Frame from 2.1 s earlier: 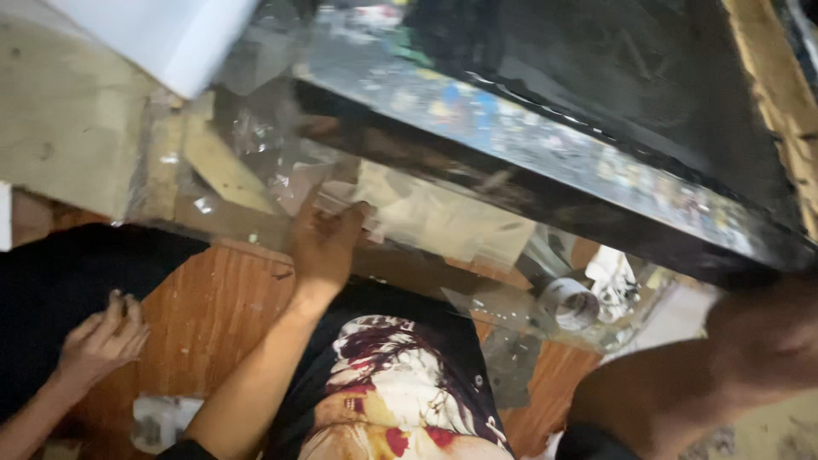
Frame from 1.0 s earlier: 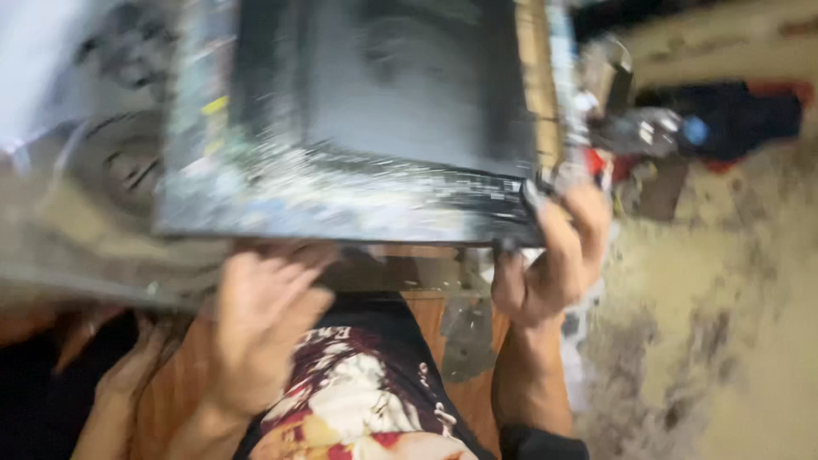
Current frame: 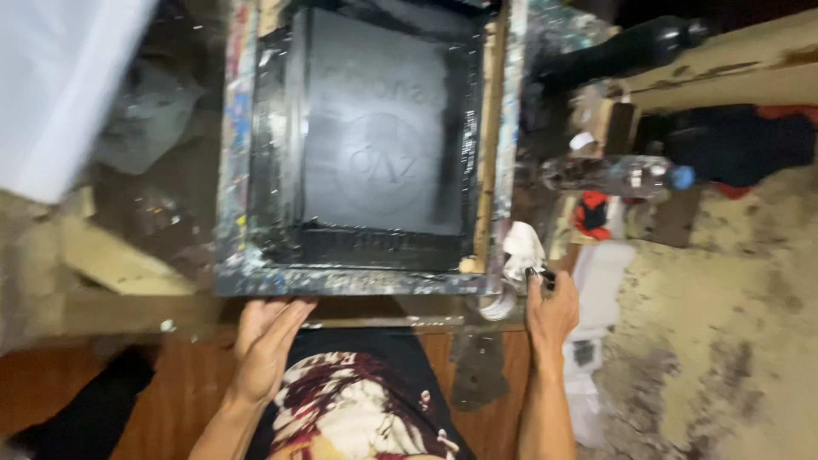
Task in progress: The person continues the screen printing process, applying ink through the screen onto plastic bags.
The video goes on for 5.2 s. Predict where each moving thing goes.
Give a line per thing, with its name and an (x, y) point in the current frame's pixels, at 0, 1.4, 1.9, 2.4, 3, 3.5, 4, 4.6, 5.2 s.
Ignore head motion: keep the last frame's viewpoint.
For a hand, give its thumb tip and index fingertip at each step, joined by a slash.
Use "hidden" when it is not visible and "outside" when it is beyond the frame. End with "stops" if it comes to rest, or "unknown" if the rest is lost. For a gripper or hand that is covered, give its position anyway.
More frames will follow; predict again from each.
small black inky rag: (544, 279) (381, 198) (383, 211) (357, 217) (388, 214) (352, 213) (327, 189) (501, 166) (560, 166)
left hand: (299, 315)/(292, 304) (311, 311)/(294, 303) (319, 321)/(309, 299) (315, 306)/(306, 282) (310, 310)/(304, 289) (314, 317)/(313, 308) (314, 312)/(309, 289) (315, 313)/(317, 295) (291, 312)/(293, 304)
right hand: (536, 285)/(550, 284) (374, 207)/(381, 190) (382, 219)/(374, 211) (360, 228)/(353, 221) (385, 225)/(382, 216) (351, 222)/(347, 213) (337, 207)/(332, 195) (499, 174)/(499, 166) (563, 182)/(568, 162)

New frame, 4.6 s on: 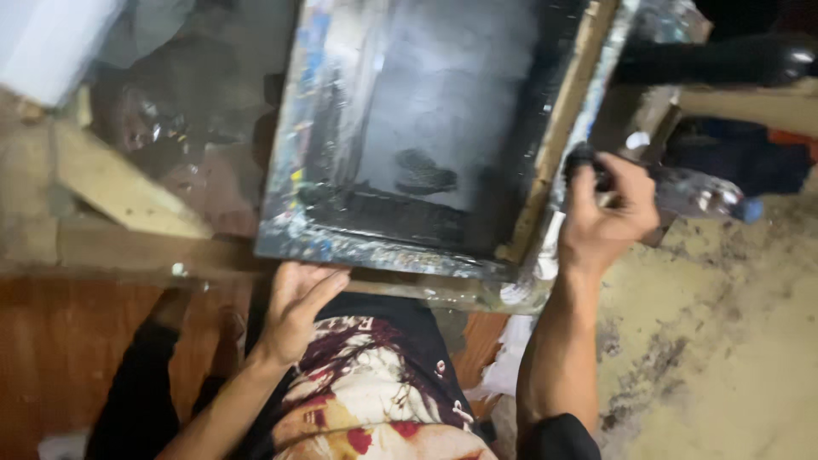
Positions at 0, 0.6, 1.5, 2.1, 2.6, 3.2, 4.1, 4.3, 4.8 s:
paint-splattered screen printing frame: (441, 102) (426, 100) (435, 93) (445, 92) (432, 101) (438, 93) (439, 83) (439, 82) (446, 78)
wooden-handled squeegee: hidden hidden hidden hidden hidden hidden outside outside (477, 103)
small black inky rag: (585, 167) (626, 171) (570, 272) (566, 272) (573, 268) (581, 274) hidden hidden hidden
left hand: (346, 287)/(346, 266) (318, 282)/(321, 274) (313, 275)/(305, 253) (330, 265)/(320, 236) (324, 275)/(315, 248) (323, 271)/(315, 261) (334, 275)/(306, 287) (335, 275)/(313, 282) (332, 272)/(319, 245)
right hand: (579, 174)/(584, 167) (624, 188)/(636, 168) (559, 278)/(569, 267) (559, 279)/(564, 271) (565, 272)/(569, 269) (561, 276)/(585, 266) outside outside (474, 127)/(477, 101)

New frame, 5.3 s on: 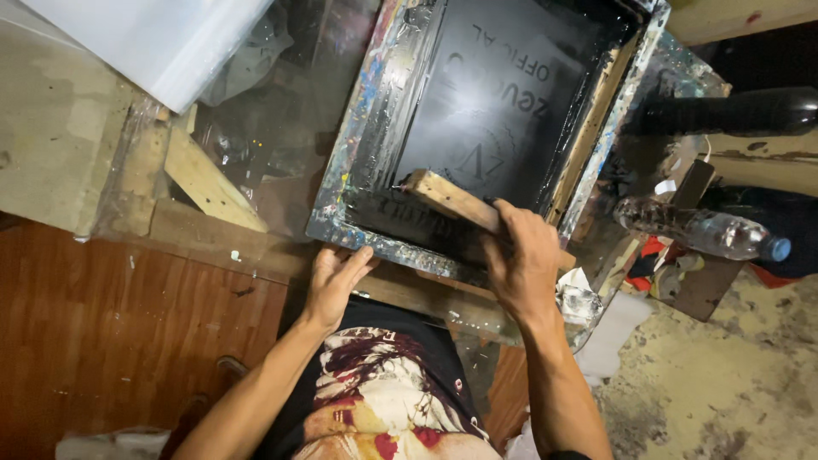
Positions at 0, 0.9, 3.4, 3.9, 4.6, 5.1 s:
paint-splattered screen printing frame: (488, 109) (479, 120) hidden hidden (505, 105) (484, 114)
wooden-handled squeegee: (488, 221) (524, 74) hidden hidden (539, 244) (564, 17)
clear plastic bag: hidden hidden (472, 153) (243, 110) (182, 108) (182, 108)
left hand: (366, 265)/(358, 247) (368, 265)/(355, 279) (385, 207)/(390, 211) (88, 169)/(90, 151) (363, 302)/(343, 266) (380, 290)/(357, 281)
right hand: (487, 245)/(492, 213) (512, 118)/(535, 51) unknown

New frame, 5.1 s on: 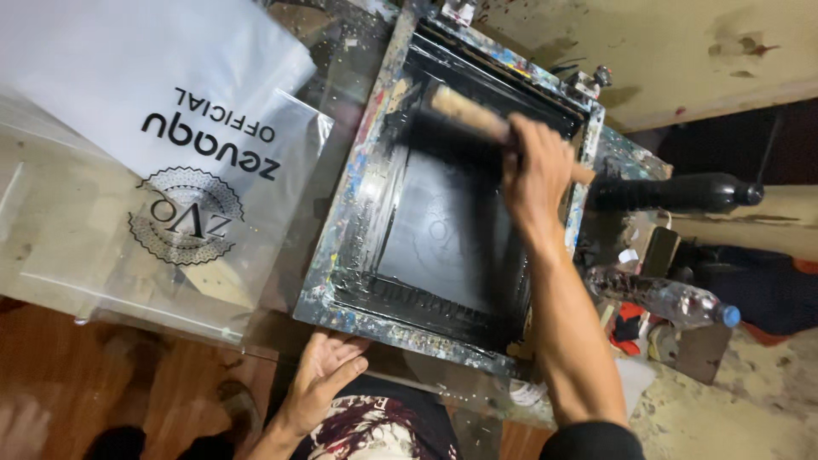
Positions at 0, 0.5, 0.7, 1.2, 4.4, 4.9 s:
paint-splattered screen printing frame: (454, 204) (461, 205) (460, 201) (458, 196) (549, 185) (535, 196)
wooden-handled squeegee: (509, 135) (470, 238) (447, 303) (452, 258) hidden hidden
left hand: (362, 370)/(341, 361) (359, 366)/(346, 341) (352, 350)/(343, 332) (353, 336)/(352, 332) (347, 294)/(341, 293) (367, 300)/(369, 293)
right hand: (508, 164)/(512, 132) (474, 254)/(466, 236) (453, 318)/(445, 291) (448, 287)/(450, 248) (737, 273)/(731, 282) (736, 274)/(725, 270)

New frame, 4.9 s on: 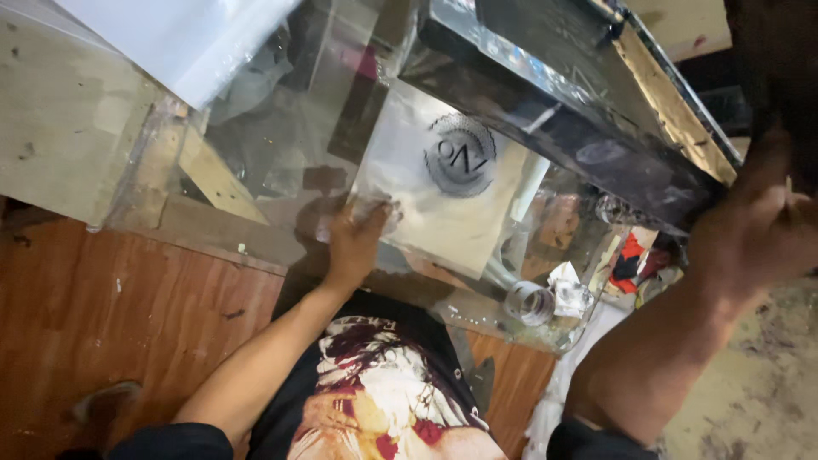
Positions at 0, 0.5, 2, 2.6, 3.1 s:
paint-splattered screen printing frame: (575, 83) (564, 103) (477, 126) (474, 131) (480, 125)
wooden-handled squeegee: hidden hidden (514, 89) (469, 200) (478, 163)
clear plastic bag: (447, 166) (263, 142) (68, 263) hidden hidden
left hand: (390, 213)/(390, 207) (141, 212)/(103, 197) (382, 301)/(359, 265) (371, 269)/(357, 256) (363, 266)/(360, 262)
right hand: (786, 137)/(772, 140) (737, 194)/(690, 208) (515, 117)/(518, 71) (474, 225)/(471, 179) (475, 190)/(473, 152)

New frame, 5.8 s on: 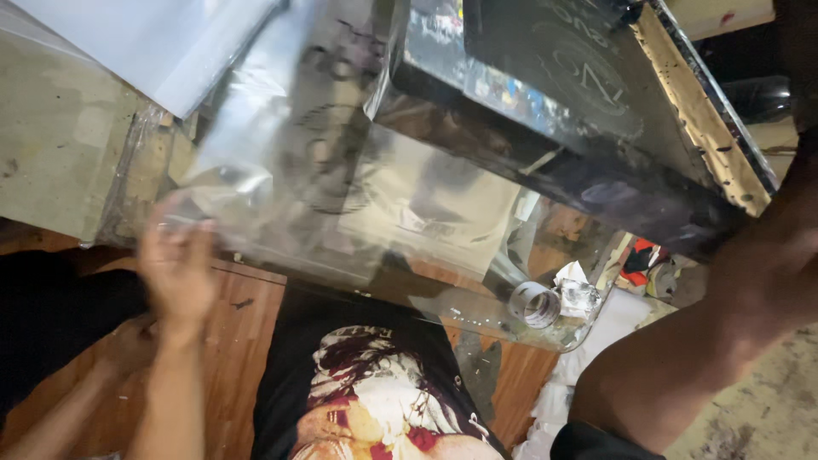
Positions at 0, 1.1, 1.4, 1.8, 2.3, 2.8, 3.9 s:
paint-splattered screen printing frame: hidden (469, 112) (475, 125) (471, 112) (475, 108) (464, 114) (597, 73)
wooden-handled squeegee: hidden outside (520, 65) (468, 210) (488, 146) outside hidden
clear plastic bag: (441, 204) hidden hidden hidden hidden hidden (443, 188)
left hand: (211, 232)/(183, 204) (377, 279)/(346, 280) (375, 280)/(358, 278) (367, 262)/(358, 256) (372, 255)/(369, 261) (370, 263)/(373, 267) (364, 223)/(353, 212)

